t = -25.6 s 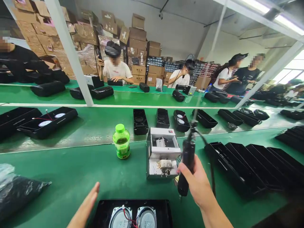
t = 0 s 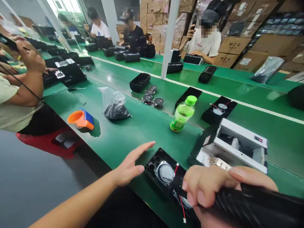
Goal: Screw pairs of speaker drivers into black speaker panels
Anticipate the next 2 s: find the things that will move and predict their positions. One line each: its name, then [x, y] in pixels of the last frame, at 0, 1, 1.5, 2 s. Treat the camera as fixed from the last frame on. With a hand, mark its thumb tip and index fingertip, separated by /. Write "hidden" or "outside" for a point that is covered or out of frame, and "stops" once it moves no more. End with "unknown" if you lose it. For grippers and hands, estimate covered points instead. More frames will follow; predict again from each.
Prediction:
black electric screwdriver: hidden [181, 143] [192, 144] [211, 166]
left hand: [146, 166]/[154, 143] [145, 174]/[155, 150] [146, 174]/[155, 151] [145, 158]/[154, 158]

